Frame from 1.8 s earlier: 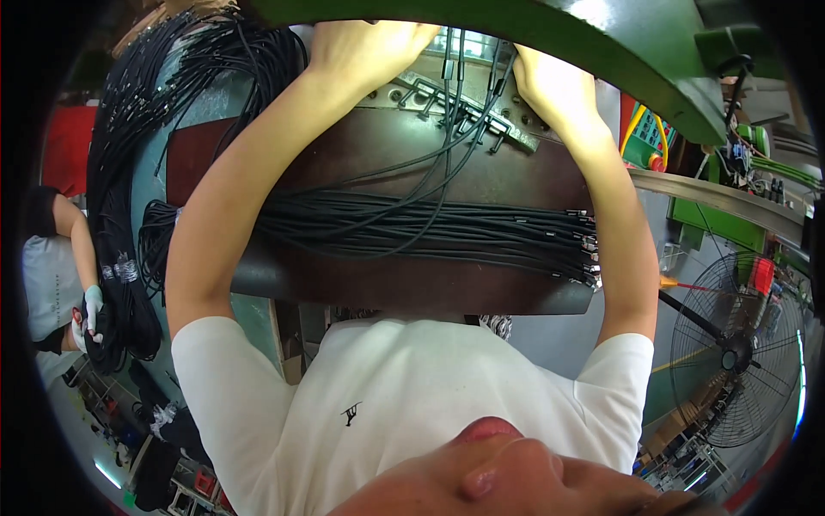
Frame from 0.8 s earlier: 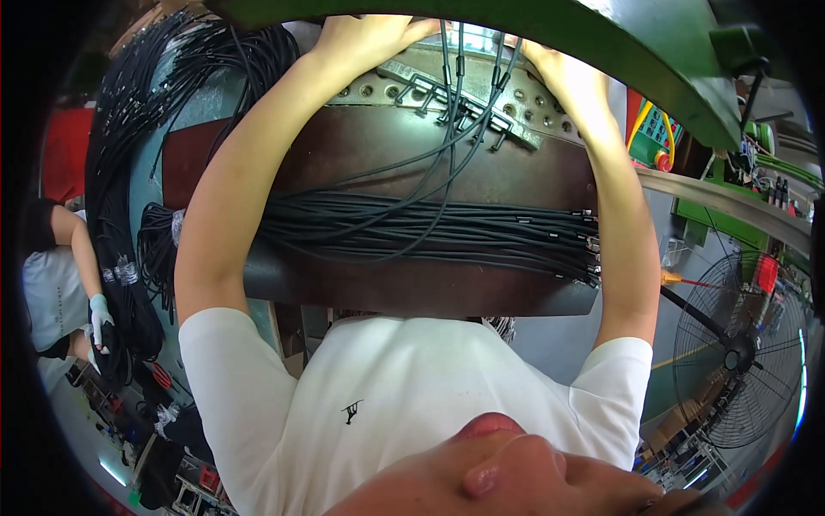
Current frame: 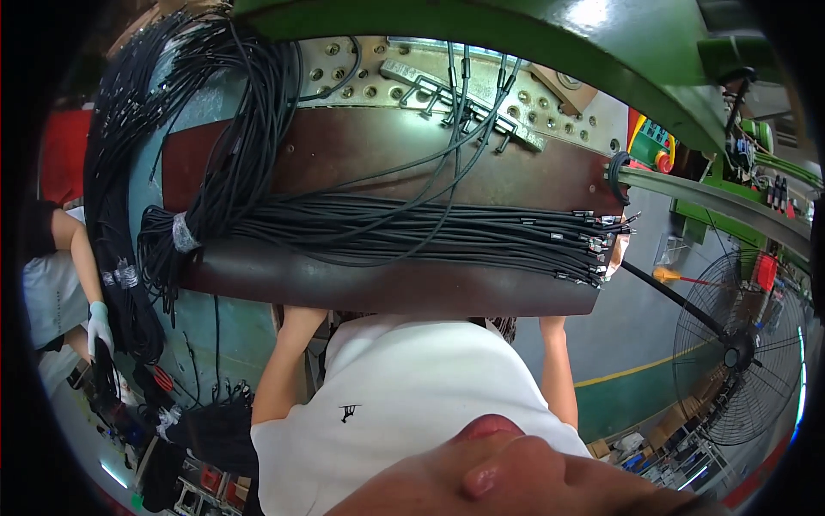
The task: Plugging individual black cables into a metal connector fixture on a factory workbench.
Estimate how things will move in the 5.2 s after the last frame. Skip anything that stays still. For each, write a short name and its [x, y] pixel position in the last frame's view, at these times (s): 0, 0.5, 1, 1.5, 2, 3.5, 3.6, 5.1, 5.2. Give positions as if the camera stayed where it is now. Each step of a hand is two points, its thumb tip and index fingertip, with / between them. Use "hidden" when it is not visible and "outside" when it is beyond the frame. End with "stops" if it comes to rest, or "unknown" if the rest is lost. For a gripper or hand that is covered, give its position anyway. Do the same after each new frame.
slotted metal fixture bar: [465, 103] [465, 103] [465, 103] [496, 121] [503, 131] [507, 185] [503, 191] [493, 196] [486, 197]
bunch of four black cables: hidden hidden hidden hidden hidden [461, 259] [463, 257] [432, 282] [443, 286]
black plastic molding runner: [455, 112] [455, 112] [455, 112] [530, 124] [649, 250] hidden hidden hidden hidden
left hand: [328, 279]/[325, 266] [329, 273]/[327, 258] [511, 307]/[529, 261] [420, 116]/[412, 91] [390, 226]/[398, 192] [464, 241]/[483, 253] [467, 241]/[484, 254] [436, 263]/[465, 274] [445, 262]/[472, 287]
right hand: [539, 286]/[548, 272] [539, 277]/[543, 275] [519, 164]/[537, 120] [522, 111]/[522, 117] [638, 266]/[656, 258] [535, 197]/[534, 173] [535, 200]/[536, 176] [524, 211]/[514, 202] [515, 213]/[500, 204]

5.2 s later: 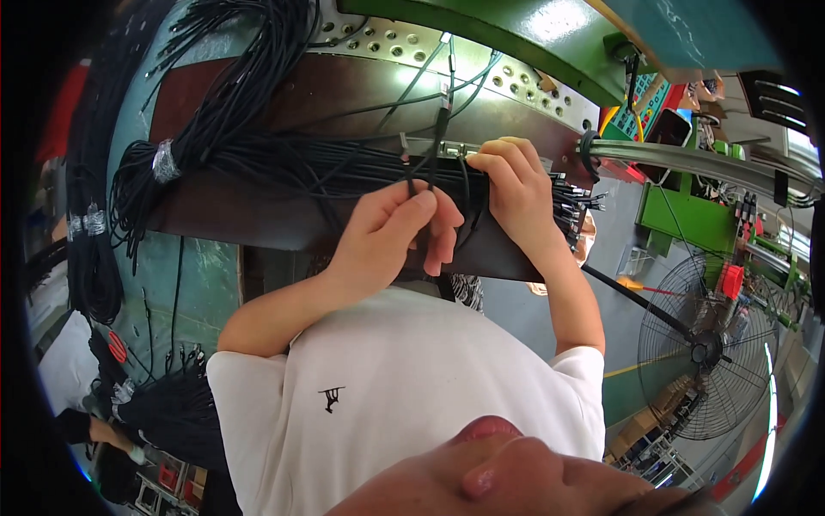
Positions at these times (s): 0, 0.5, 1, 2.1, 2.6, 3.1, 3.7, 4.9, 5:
slotted metal fixture bar: hidden hidden hidden hidden hidden [472, 4] [472, 84] stops
bunch of four black cables: [415, 106] [415, 106] [415, 106] [415, 106] [481, 73] [477, 120] hidden hidden hidden
bunch of four black cables: [425, 206] [474, 189] [482, 209] [493, 212] [461, 226] [461, 226] [441, 235] [427, 121] [428, 122]
left hand: [426, 192]/[450, 221] [481, 184]/[493, 199] [476, 191]/[484, 212] [482, 196]/[463, 191] [503, 24]/[519, 50] [481, 96]/[482, 133] [399, 133]/[392, 167] [425, 19]/[425, 4] [428, 15]/outside
right hand: [490, 171]/[477, 156] [503, 144]/[480, 144] [534, 155]/[537, 148] [528, 166]/[528, 159] [537, 18]/[541, 27] [481, 36]/[493, 36] [486, 162]/[488, 144] [497, 32]/[505, 26] [497, 30]/[505, 25]

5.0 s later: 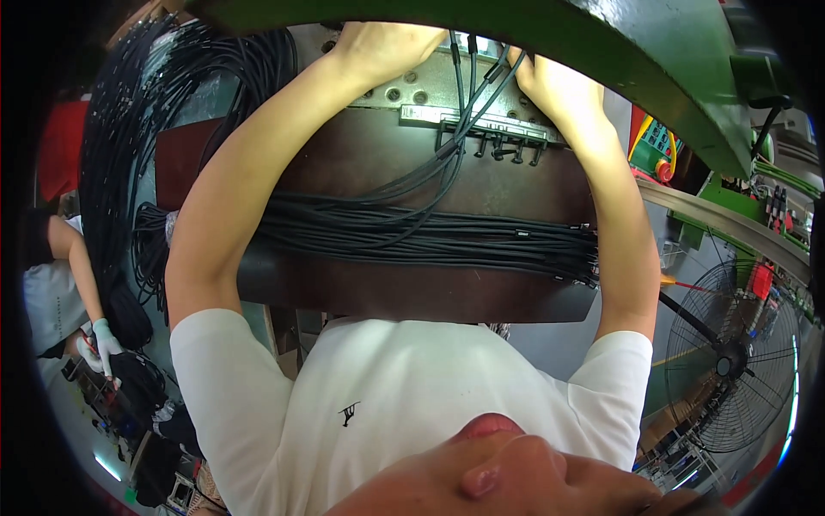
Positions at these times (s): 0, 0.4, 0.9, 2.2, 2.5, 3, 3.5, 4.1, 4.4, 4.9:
slotted metal fixture bar: [481, 124] [481, 124] [481, 124] [481, 124] [481, 124] [481, 124] [481, 124] [481, 124] [481, 121] [469, 203]
bunch of four black cables: hidden hidden hidden hidden hidden hidden [578, 282] [465, 240] [449, 242] [465, 265]
black plastic molding runner: [490, 142] [490, 142] [490, 142] [490, 142] [556, 208] hidden hidden hidden hidden hidden
left hand: [428, 38]/[426, 17] [418, 23]/[417, 5] [329, 334]/[335, 317] [442, 353]/[461, 309] [434, 247]/[442, 197] [430, 213]/[440, 200] [589, 276]/[567, 283] [470, 255]/[470, 260] [448, 239]/[472, 245] [454, 253]/[476, 261]
right hand: [510, 48]/[519, 40] [533, 44]/[537, 33] [643, 292]/[651, 279] [529, 293]/[525, 271] [588, 206]/[595, 193] [553, 292]/[555, 279] [577, 302]/[575, 280] [484, 211]/[455, 196] [496, 153]/[507, 118] [502, 205]/[500, 197]

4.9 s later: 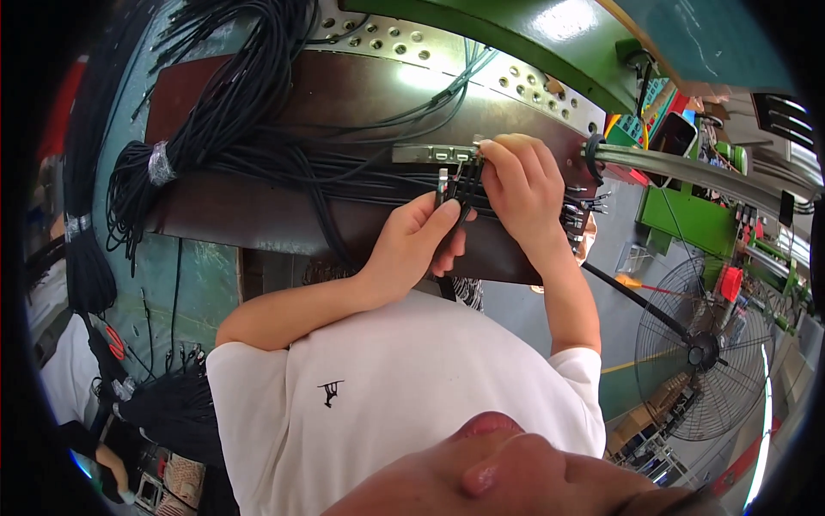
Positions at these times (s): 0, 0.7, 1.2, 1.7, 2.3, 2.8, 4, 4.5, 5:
slotted metal fixture bar: [449, 28] [449, 28] [449, 28] [449, 28] [449, 28] [449, 28] [449, 28] [465, 45] [481, 65]
slotted metal fixture bar: [462, 155] [447, 160] [461, 158] [470, 160] [470, 160] [469, 161] [480, 160] stops
bunch of four black cables: [423, 116] [423, 116] [423, 116] [423, 116] [423, 116] [423, 116] [423, 116] [500, 81] [176, 77]
bunch of four black cables: [454, 213] [430, 209] [444, 246] [455, 236] [456, 238] [469, 233] [454, 251] stops
left hand: [444, 199]/[464, 211] [424, 200]/[447, 218] [403, 176]/[437, 178] [458, 196]/[462, 216] [454, 207]/[436, 200] [472, 192]/[467, 222] [454, 90]/[453, 80] [518, 38]/[537, 71] [149, 38]/[160, 39]
right hand: [491, 161]/[491, 149] [452, 168]/[454, 160] [483, 166]/[485, 158] [482, 203]/[479, 184] [514, 195]/[513, 179] [507, 171]/[508, 162] [522, 182]/[523, 170] [559, 25]/[569, 19] [525, 90]/[541, 92]

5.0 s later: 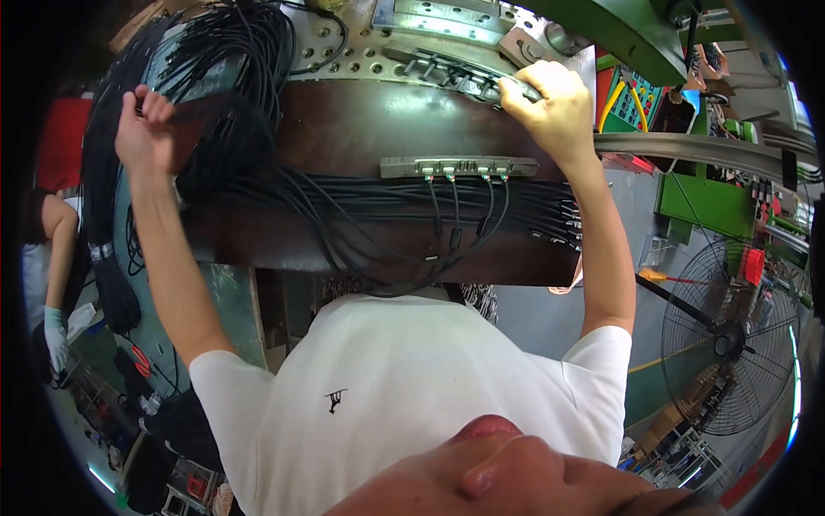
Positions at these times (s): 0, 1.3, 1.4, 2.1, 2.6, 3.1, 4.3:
slotted metal fixture bar: [462, 68] [445, 88] stops
slotted metal fixture bar: [459, 166] [468, 25] [465, 25] [450, 30] [439, 34] [439, 34] hidden
bunch of four black cables: [438, 258] [408, 133] [419, 126] [419, 138] [407, 122] stops
black plastic molding runner: [462, 80] [444, 96] stops
left hand: [150, 81]/[160, 82] [421, 7]/[429, 28] [406, 15]/[391, 8] [389, 24]/[389, 15] [313, 275]/[332, 273] [312, 246]/[309, 239] [482, 226]/[479, 161]
right hand: [502, 86]/[520, 86] [508, 25]/[500, 11] [496, 29]/[484, 10] [491, 36]/[499, 29] [629, 229]/[646, 214] [519, 271]/[528, 256] [477, 123]/[499, 92]

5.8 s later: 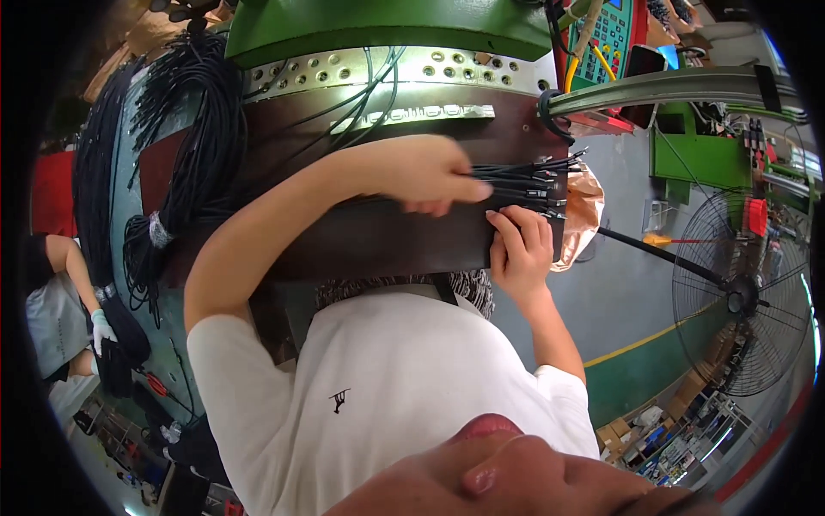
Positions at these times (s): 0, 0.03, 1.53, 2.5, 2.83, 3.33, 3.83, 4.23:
slotted metal fixture bar: [415, 115] [415, 115] [389, 157] [391, 144] [409, 150] [393, 154] [393, 154] [409, 154]
bunch of four black cables: hidden hidden [372, 213] [397, 214] [411, 220] [428, 212] [411, 227] [431, 228]
left hand: [452, 204]/[438, 203] [489, 196]/[469, 200] [363, 202]/[384, 215] [392, 201]/[418, 219] [391, 197]/[437, 210] [430, 187]/[465, 215] [428, 175]/[423, 223] [397, 208]/[403, 181]
right hand: [503, 237]/[496, 218] [504, 236]/[497, 216] [403, 178]/[372, 165] [418, 149]/[409, 141] [443, 146]/[441, 140] [443, 162]/[435, 143] [451, 168]/[443, 155] [460, 149]/[457, 142]

